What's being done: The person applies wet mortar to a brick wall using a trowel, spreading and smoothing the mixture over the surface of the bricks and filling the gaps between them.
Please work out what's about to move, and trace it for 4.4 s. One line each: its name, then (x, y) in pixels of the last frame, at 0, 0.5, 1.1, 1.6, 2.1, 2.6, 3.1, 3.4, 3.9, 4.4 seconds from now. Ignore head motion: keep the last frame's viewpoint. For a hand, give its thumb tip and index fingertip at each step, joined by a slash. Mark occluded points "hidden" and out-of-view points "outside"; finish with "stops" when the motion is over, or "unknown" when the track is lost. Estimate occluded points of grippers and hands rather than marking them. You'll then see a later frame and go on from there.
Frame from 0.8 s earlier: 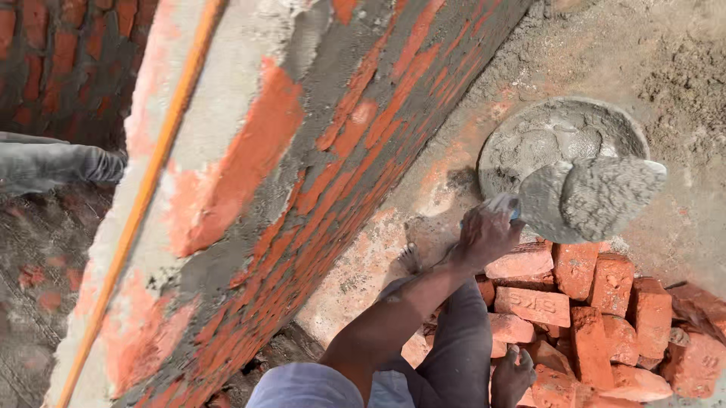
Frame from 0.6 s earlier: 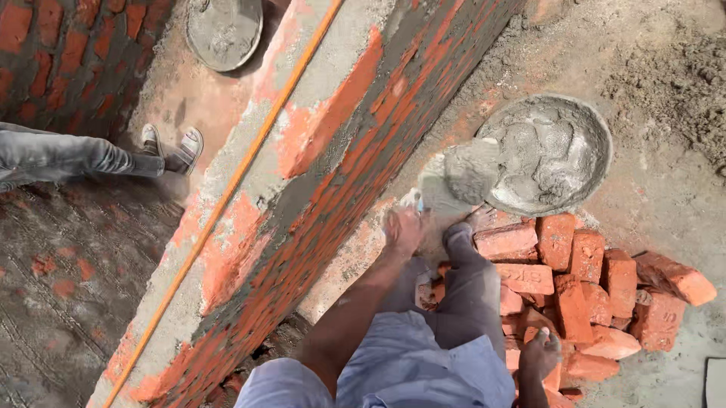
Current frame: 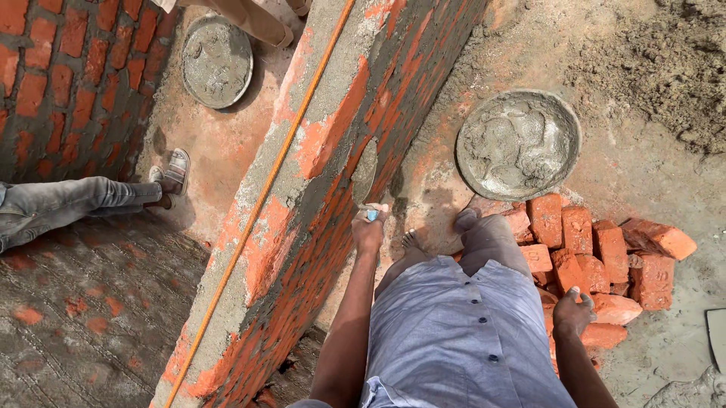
steel trowel with blue handle: (364, 181) (384, 169) (391, 138) (404, 114) (425, 94) (407, 115) (411, 122) (382, 135) (369, 153) (375, 188)
left hand: (386, 211)/(382, 213) (406, 196)/(397, 201) (415, 163)/(407, 171) (427, 138)/(420, 147) (445, 121)/(436, 130) (429, 133)/(423, 142) (435, 144)/(425, 153) (409, 153)/(405, 160) (398, 167)/(391, 176) (401, 204)/(393, 213)
right hand: (577, 281)/(587, 292) (620, 209)/(630, 216) (625, 201)/(630, 213) (645, 206)/(644, 218) (648, 198)/(649, 212) (651, 195)/(649, 210) (640, 180)/(636, 195) (647, 174)/(636, 193) (607, 208)/(599, 228) (620, 194)/(618, 217)

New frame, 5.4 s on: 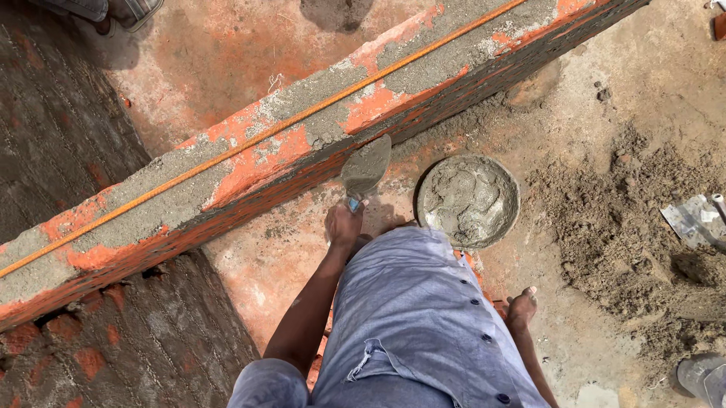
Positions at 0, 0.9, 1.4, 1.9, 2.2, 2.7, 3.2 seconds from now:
steel trowel with blue handle: (363, 172) (349, 180) (388, 142) (410, 133) (379, 145) (403, 215) (490, 162)
left hand: (362, 204)/(352, 208) (353, 216)/(344, 214) (390, 182)/(375, 178) (409, 166)/(400, 164) (374, 180)/(371, 177) (397, 231)/(386, 225) (478, 178)/(472, 176)
right hand: (535, 281)/(528, 290) (510, 287)/(497, 293) (530, 311)/(515, 313) (518, 334)/(503, 336) (514, 337)/(501, 339) (405, 288)/(416, 291) (398, 290)/(415, 290)

